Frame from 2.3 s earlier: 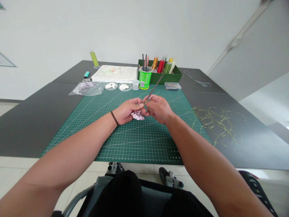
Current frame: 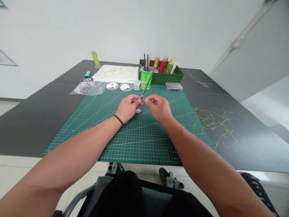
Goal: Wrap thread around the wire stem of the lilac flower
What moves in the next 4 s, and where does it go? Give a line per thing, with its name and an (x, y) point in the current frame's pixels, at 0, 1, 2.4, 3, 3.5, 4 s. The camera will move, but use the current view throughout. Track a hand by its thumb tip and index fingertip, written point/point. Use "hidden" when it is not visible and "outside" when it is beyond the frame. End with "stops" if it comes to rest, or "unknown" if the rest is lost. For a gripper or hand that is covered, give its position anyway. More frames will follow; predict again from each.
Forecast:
right hand: (145, 100)/(146, 104) (146, 101)/(147, 104) (148, 98)/(147, 99) (147, 97)/(145, 99) (145, 97)/(143, 97) (145, 98)/(144, 97)

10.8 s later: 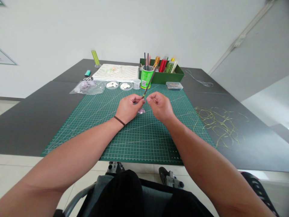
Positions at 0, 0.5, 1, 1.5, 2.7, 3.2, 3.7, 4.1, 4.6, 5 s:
lilac flower on a long dark stem: (146, 91) (146, 91) (145, 91) (146, 91) (143, 90) (143, 89) (139, 86) stops
left hand: (144, 100)/(143, 100) (144, 101)/(143, 101) (144, 100)/(143, 101) (145, 100)/(144, 101) (143, 98)/(142, 96) (143, 98)/(143, 96) (139, 95)/(139, 92) stops
right hand: (147, 99)/(148, 102) (145, 100)/(146, 103) (147, 98)/(149, 101) (148, 97)/(149, 101) (149, 93)/(151, 103) (150, 96)/(152, 98) (149, 93)/(150, 106) (155, 89)/(154, 101) (152, 94)/(154, 99) (149, 98)/(147, 102)

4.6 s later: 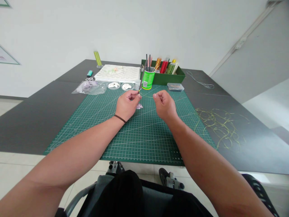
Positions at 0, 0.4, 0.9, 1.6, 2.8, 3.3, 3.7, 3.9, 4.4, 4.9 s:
lilac flower on a long dark stem: (140, 87) (140, 87) (141, 87) (143, 89) (144, 90) (145, 92) (148, 93) (146, 92) (146, 91) (148, 93)
yellow-green wrapping thread: (149, 94) (146, 96) (147, 95) (147, 96) (147, 97) (145, 99) stops
left hand: (140, 96)/(140, 94) (140, 96)/(139, 93) (140, 97)/(140, 94) (141, 98)/(142, 95) (141, 99)/(142, 96) (143, 100)/(142, 99) (143, 103)/(143, 101) stops
right hand: (154, 95)/(155, 99) (150, 99)/(148, 103) (151, 97)/(153, 98) (149, 99)/(151, 101) (149, 99)/(152, 103) (145, 103)/(146, 106) (144, 104)/(143, 106) (146, 101)/(147, 105) (146, 101)/(147, 105) (143, 105)/(144, 108)

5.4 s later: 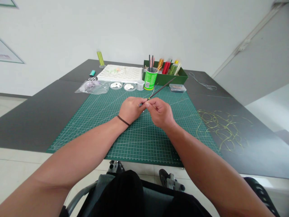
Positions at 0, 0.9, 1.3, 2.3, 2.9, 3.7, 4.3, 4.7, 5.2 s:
lilac flower on a long dark stem: (153, 95) (148, 90) (146, 90) (147, 91) (148, 91) (149, 91) (151, 94) (156, 97) (157, 101)
yellow-green wrapping thread: (148, 99) (148, 98) (149, 97) (150, 97) (151, 97) (151, 97) (152, 98) (152, 103) (152, 105)
left hand: (147, 104)/(148, 104) (145, 99)/(145, 99) (145, 98)/(145, 98) (145, 99)/(146, 98) (146, 99)/(147, 100) (147, 99)/(148, 100) (152, 101)/(150, 102) (154, 106)/(149, 108) (150, 110)/(148, 110)
right hand: (146, 104)/(146, 107) (151, 101)/(151, 105) (153, 100)/(153, 104) (154, 98)/(155, 102) (154, 98)/(155, 102) (154, 98)/(156, 102) (154, 98)/(155, 101) (151, 104)/(150, 103) (152, 105)/(150, 105)

